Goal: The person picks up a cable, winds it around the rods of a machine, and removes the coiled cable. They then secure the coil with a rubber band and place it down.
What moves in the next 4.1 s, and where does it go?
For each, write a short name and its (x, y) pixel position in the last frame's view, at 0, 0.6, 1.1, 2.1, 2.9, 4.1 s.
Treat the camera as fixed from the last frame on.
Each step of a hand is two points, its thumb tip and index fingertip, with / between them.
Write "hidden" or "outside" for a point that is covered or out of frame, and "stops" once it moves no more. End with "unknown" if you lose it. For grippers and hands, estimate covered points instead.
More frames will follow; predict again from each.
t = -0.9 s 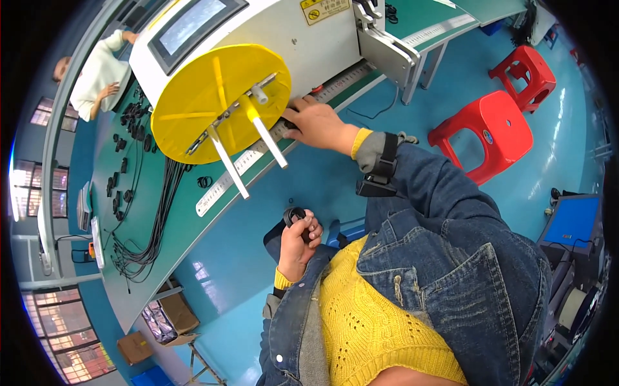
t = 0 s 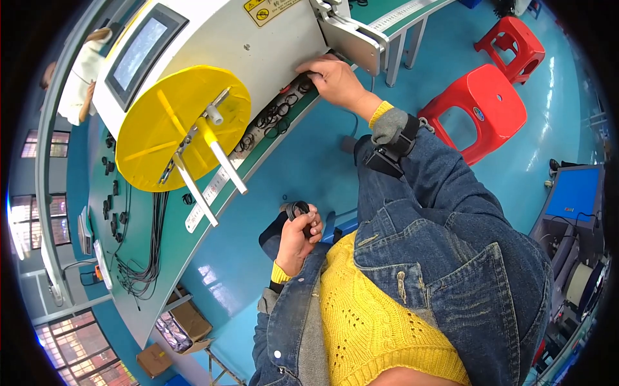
coiled black cable: (299, 213) (293, 208) (262, 192) (275, 219) (137, 230) hidden
black rubber band: hidden (311, 74) (295, 179) hidden hidden hidden
left hand: (312, 214)/(312, 210) (309, 207)/(310, 206) (286, 180)/(281, 181) (297, 235)/(294, 210) (137, 234)/(145, 224) (159, 283)/(152, 272)
right hand: (308, 80)/(299, 69) (310, 77)/(302, 74) (306, 181)/(296, 179) (296, 197)/(303, 195) (337, 205)/(346, 207) (257, 172)/(243, 136)

